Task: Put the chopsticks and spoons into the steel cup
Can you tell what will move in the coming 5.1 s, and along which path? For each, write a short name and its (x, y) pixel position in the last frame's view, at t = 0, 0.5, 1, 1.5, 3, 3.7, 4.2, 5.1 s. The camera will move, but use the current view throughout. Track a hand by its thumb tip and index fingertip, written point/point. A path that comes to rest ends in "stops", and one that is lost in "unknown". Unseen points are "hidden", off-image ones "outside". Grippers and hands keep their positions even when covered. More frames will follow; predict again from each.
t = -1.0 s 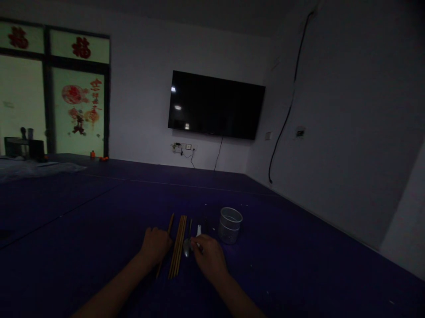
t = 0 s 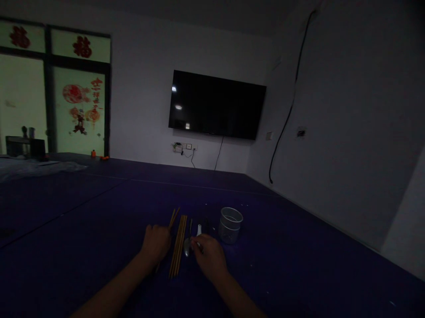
pair of wooden chopsticks: (167, 238) (202, 228) (229, 224) (227, 221) (245, 211) stops
left hand: (168, 233)/(166, 239) (187, 237)/(187, 239) (192, 247)/(196, 240) (185, 236)/(186, 240) (185, 238)/(187, 241) (186, 239)/(187, 242) (182, 233)/(181, 240) (178, 239)/(175, 246)
right hand: (193, 240)/(187, 243) (190, 240)/(188, 239) (227, 222)/(217, 231) (223, 218)/(221, 225) (238, 212)/(237, 216) (238, 212)/(239, 210) (231, 218)/(230, 208) (190, 250)/(183, 249)

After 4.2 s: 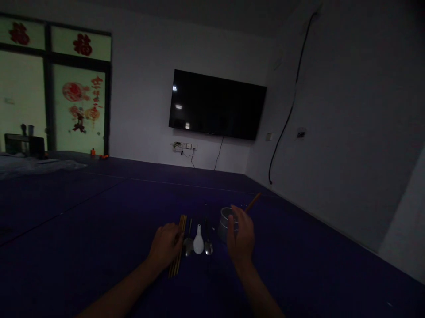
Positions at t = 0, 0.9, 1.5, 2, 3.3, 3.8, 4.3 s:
left hand: (182, 233)/(181, 239) (177, 239)/(174, 246) (178, 240)/(173, 248) (178, 240)/(172, 249) (174, 241)/(169, 246) stops
right hand: (230, 218)/(229, 208) (189, 250)/(182, 249) stops

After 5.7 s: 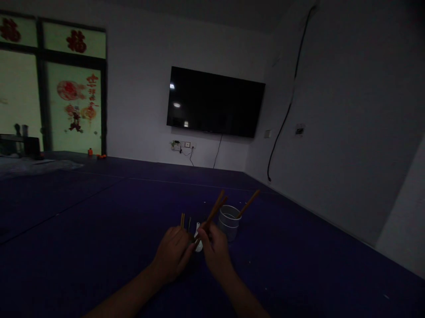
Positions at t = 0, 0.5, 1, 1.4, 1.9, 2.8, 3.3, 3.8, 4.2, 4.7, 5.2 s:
pair of wooden chopsticks: (208, 221) (221, 218) (223, 219) (224, 219) (224, 219) (224, 220) (235, 213) (266, 215) (254, 212) (247, 211) (246, 210)
left hand: (192, 244)/(194, 244) (185, 233)/(185, 240) (185, 232)/(185, 241) (184, 234)/(184, 241) stops
right hand: (201, 229)/(197, 234) (217, 217)/(218, 225) (218, 217)/(219, 224) (221, 216)/(221, 225) (220, 216)/(220, 225) (220, 215)/(218, 223) (229, 213)/(227, 221) (249, 209)/(246, 212) (245, 209)/(241, 217) (239, 211)/(238, 216) (239, 211)/(238, 212)

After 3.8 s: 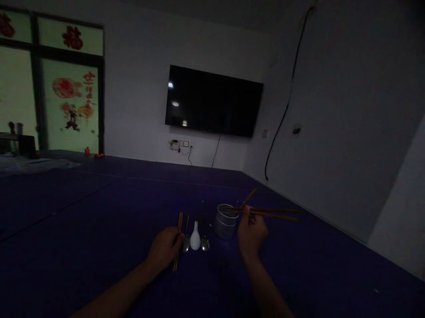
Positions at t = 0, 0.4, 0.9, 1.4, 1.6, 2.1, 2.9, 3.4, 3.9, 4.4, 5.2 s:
pair of wooden chopsticks: (262, 213) (251, 210) (244, 209) stops
pair of wooden chopsticks: (178, 242) (178, 242) (178, 242) (178, 242) (178, 242) (178, 242) (178, 242) (178, 241) (175, 241) (169, 239) (168, 239)
left hand: (182, 235)/(183, 243) (182, 235)/(183, 243) (182, 235)/(183, 242) (182, 235)/(183, 242) (182, 235)/(183, 243) (182, 236)/(183, 242) (178, 239)/(174, 247) (184, 244)/(174, 254) (180, 245)/(172, 251) (174, 239)/(167, 245) (172, 239)/(167, 245)
right hand: (246, 208)/(243, 211) (242, 208)/(238, 215) (237, 210)/(235, 214) (237, 210)/(236, 211) (237, 210)/(238, 206) (238, 211)/(235, 210) (193, 235)/(195, 244) stops

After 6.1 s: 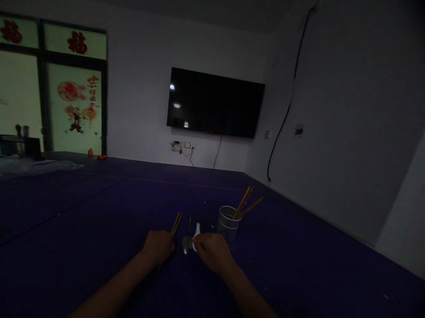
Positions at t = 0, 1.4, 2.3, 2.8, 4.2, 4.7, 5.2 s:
pair of wooden chopsticks: hidden (209, 223) (222, 219) (233, 216) (245, 209) stops
right hand: (193, 239)/(196, 249) (203, 226)/(197, 238) (218, 219)/(219, 226) (229, 213)/(226, 221) (236, 210)/(244, 215) (244, 209)/(259, 209) (202, 228)/(202, 235)

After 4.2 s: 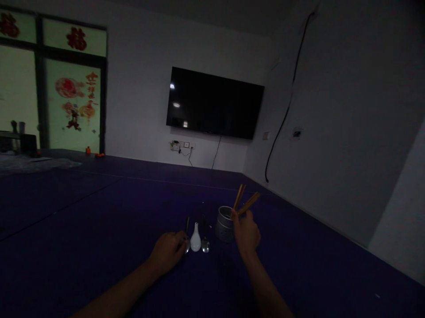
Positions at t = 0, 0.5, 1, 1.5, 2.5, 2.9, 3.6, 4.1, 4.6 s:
metal spoon: (187, 237) (187, 237) (187, 237) (186, 237) (184, 236) (184, 236) (182, 225) (197, 221) (217, 225)
left hand: (186, 242)/(187, 245) (186, 243)/(188, 246) (183, 242)/(185, 246) (190, 249)/(192, 233) (185, 249)/(192, 242) (184, 249)/(193, 242) (184, 248)/(193, 238) (187, 246)/(197, 242) (193, 253)/(204, 249)
right hand: (234, 210)/(242, 215) (242, 209)/(257, 209) (200, 228)/(200, 235) (192, 238)/(191, 242) (190, 239)/(190, 244) (190, 240)/(189, 245) (191, 238)/(190, 243) (199, 228)/(197, 222) (220, 219)/(212, 225)

